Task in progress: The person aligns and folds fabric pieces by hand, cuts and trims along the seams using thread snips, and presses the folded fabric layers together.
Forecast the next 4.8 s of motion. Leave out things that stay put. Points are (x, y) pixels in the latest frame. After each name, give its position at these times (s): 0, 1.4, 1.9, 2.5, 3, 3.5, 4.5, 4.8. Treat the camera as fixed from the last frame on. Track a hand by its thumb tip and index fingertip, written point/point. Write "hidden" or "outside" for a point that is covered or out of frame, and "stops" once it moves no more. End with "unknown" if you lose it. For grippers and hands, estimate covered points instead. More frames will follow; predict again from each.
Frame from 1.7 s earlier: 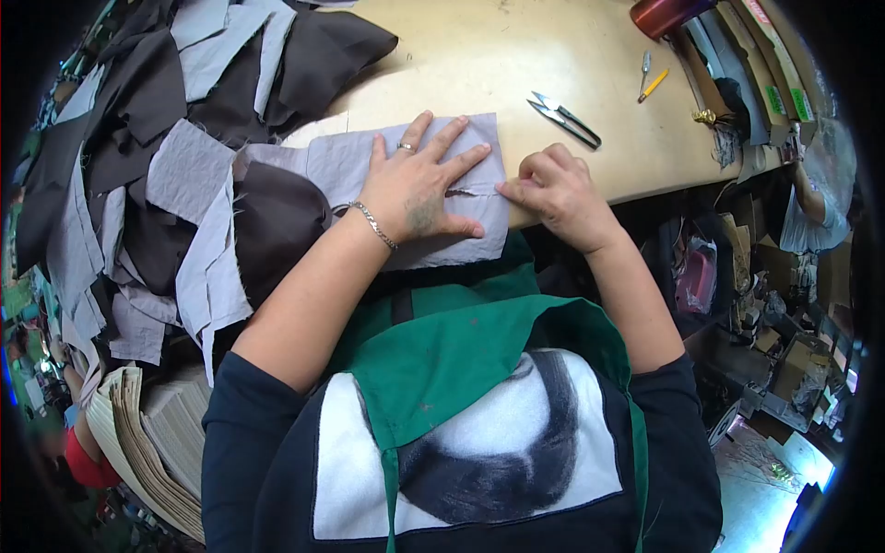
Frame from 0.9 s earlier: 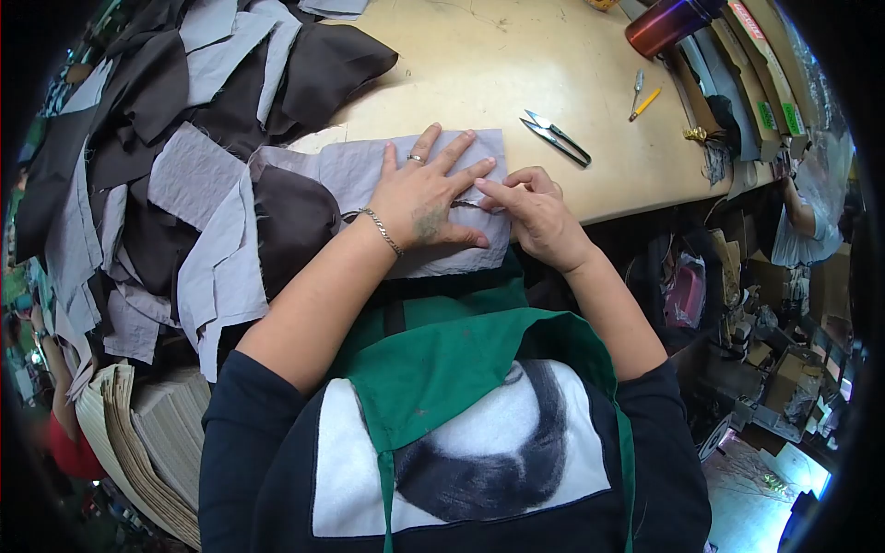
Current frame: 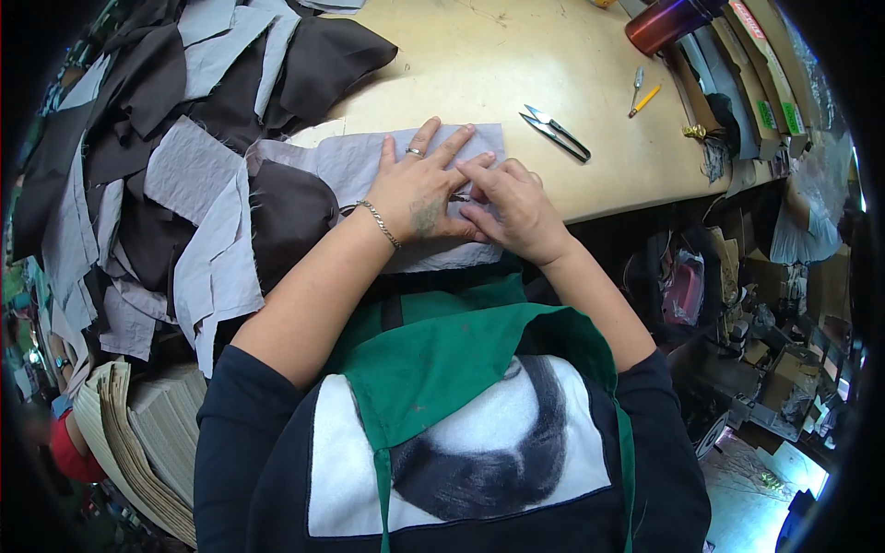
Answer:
grey and dark brown sewn fabric piece: (353, 184) (351, 186) (333, 195) stops
left hand: (472, 237)/(488, 157) (478, 232)/(474, 151) (447, 226)/(437, 157) stops
right hand: (473, 212)/(458, 162) (482, 188)/(479, 155) (475, 191)/(462, 161) (467, 182)/(448, 154) (485, 200)/(454, 170) (469, 197)/(429, 168) (497, 199)/(459, 167) (487, 200)/(444, 173)

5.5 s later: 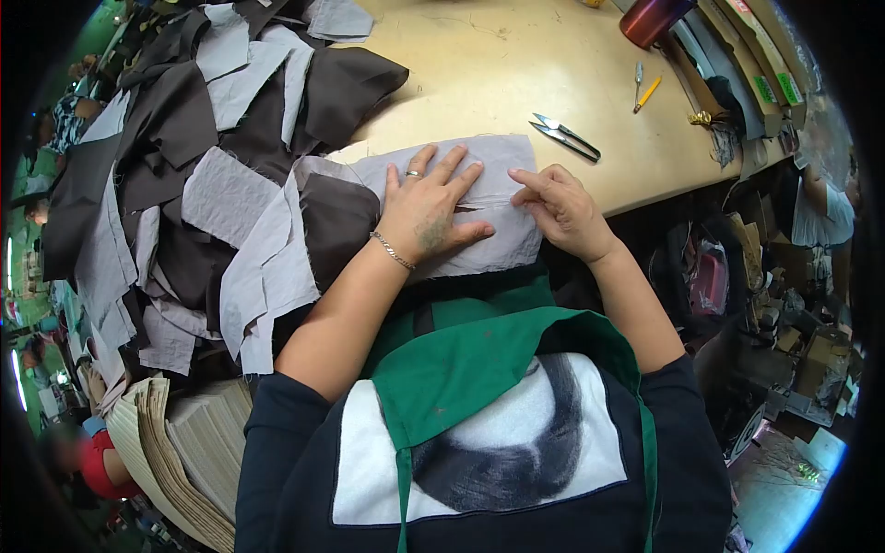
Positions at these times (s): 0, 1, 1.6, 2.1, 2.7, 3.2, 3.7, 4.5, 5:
grey and dark brown sewn fabric piece: (373, 196) (374, 196) (374, 196) (376, 198) (366, 192) (375, 198) (377, 217) stops
right hand: (530, 208)/(509, 172) (517, 198)/(505, 163) (535, 223)/(505, 205) (518, 236)/(536, 235) (442, 272)/(445, 262) (576, 250)/(584, 235) (516, 218)/(502, 205) (510, 222)/(471, 205) (504, 225)/(463, 208)

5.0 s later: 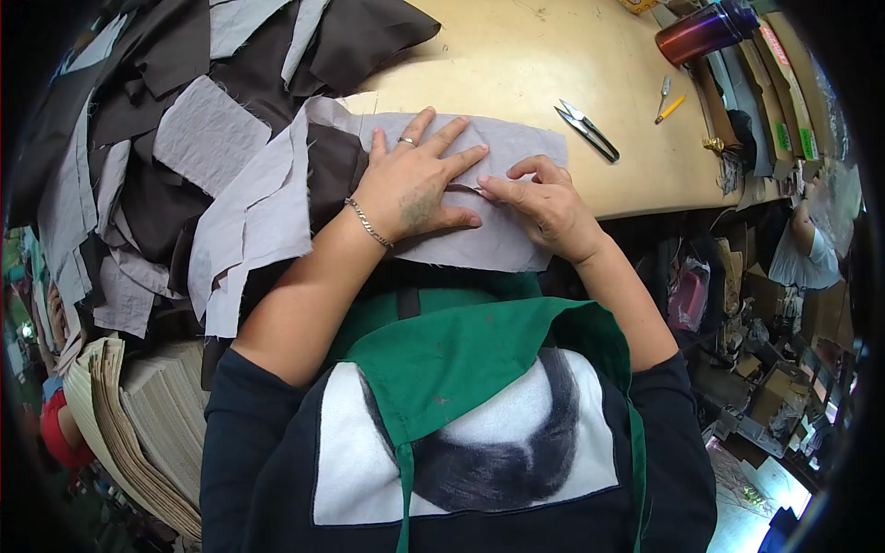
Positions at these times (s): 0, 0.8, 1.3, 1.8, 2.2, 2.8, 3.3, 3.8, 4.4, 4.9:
grey and dark brown sewn fabric piece: (371, 180) (370, 179) (368, 177) (370, 185) (373, 188) (373, 191) (377, 191) (408, 185) (405, 181) (411, 166)
right hand: (514, 208)/(478, 182) (511, 204)/(472, 174) (524, 207)/(488, 172) (483, 200)/(449, 165) (462, 202)/(411, 173) (455, 200)/(407, 170) (452, 200)/(403, 172) (510, 194)/(486, 148) (486, 197)/(457, 162) (485, 198)/(457, 162)

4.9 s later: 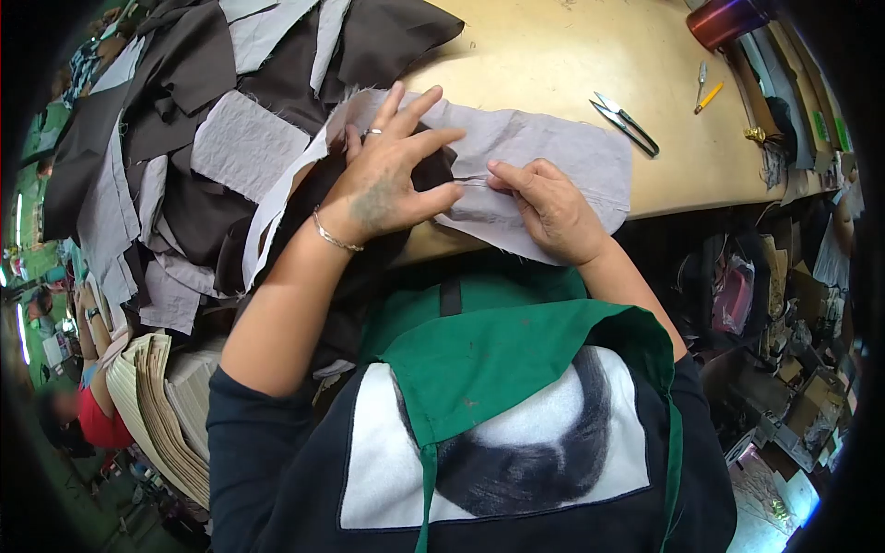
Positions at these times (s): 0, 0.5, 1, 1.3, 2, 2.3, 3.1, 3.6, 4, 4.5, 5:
grey and dark brown sewn fabric piece: (445, 169) (449, 170) (444, 172) (440, 155) (441, 163) (440, 162) (440, 174) (435, 172) (429, 178) (431, 174) (434, 164)
left hand: (442, 191)/(461, 134) (446, 198)/(449, 147) (421, 182)/(452, 131) (430, 220)/(442, 207) (439, 210)/(428, 205) (437, 203)/(421, 201) (438, 191)/(421, 174) (439, 191)/(428, 167) (424, 193)/(435, 146) (407, 182)/(434, 145) (405, 180)/(420, 167)
right hand: (522, 197)/(490, 163) (519, 203)/(481, 175) (512, 203)/(470, 169) (512, 200)/(471, 167) (513, 199)/(473, 165) (510, 198)/(470, 166) (497, 212)/(445, 193) (494, 213)/(443, 195) (491, 213)/(439, 196) (491, 215)/(441, 200) (482, 216)/(439, 199)

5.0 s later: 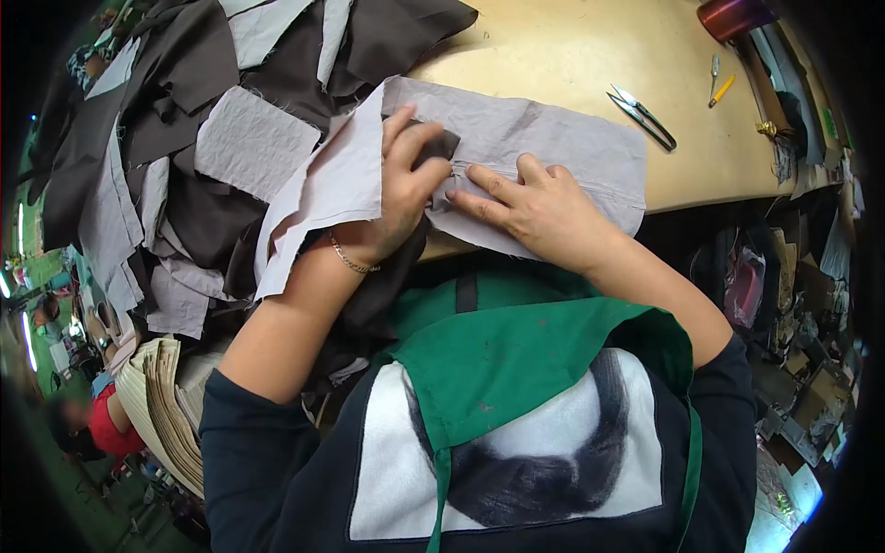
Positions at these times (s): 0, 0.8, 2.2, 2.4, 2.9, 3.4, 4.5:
grey and dark brown sewn fabric piece: (451, 159) (450, 166) (425, 170) (424, 169) (423, 171) (433, 175) (283, 157)
left hand: (421, 176)/(436, 162) (422, 193)/(437, 179) (410, 195)/(418, 182) (411, 194)/(420, 182) (404, 200)/(417, 187) (408, 203)/(419, 182) (245, 186)/(287, 141)
right hand: (501, 212)/(456, 195) (498, 214)/(451, 199) (501, 193)/(441, 167) (500, 187)/(440, 151) (499, 181)/(449, 141) (636, 207)/(611, 170) (333, 52)/(345, 22)

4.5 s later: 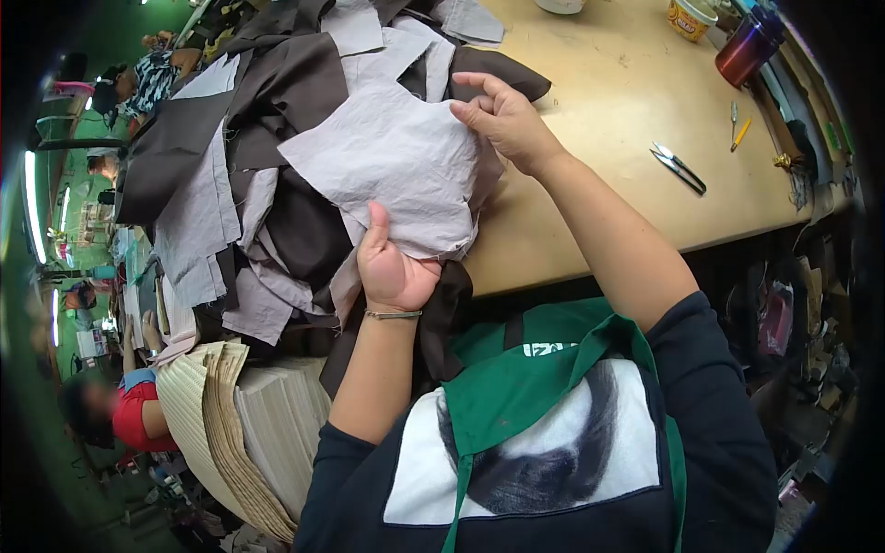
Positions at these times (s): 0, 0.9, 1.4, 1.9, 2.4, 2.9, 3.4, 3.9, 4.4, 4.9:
grey and dark brown sewn fabric piece: (401, 187) (512, 226) (521, 225) (422, 317) (449, 323) (584, 241) (416, 334) (425, 314) (501, 282) (548, 306)
left hand: (365, 205)/(405, 174) (580, 249)/(570, 199) (551, 242)/(532, 191) (283, 395)/(302, 341) (305, 403)/(312, 345) (419, 358)/(423, 346) (245, 329)/(239, 314) (524, 74)/(524, 62) (528, 150)/(540, 129) (573, 277)/(576, 268)
right hand: (450, 106)/(452, 82) (757, 219)/(757, 213) (619, 243)/(641, 203) (521, 267)/(519, 201) (627, 215)/(638, 185) (681, 252)/(698, 237) (657, 303)/(665, 252) (491, 434)/(483, 410) (573, 188)/(575, 145) (621, 284)/(624, 209)

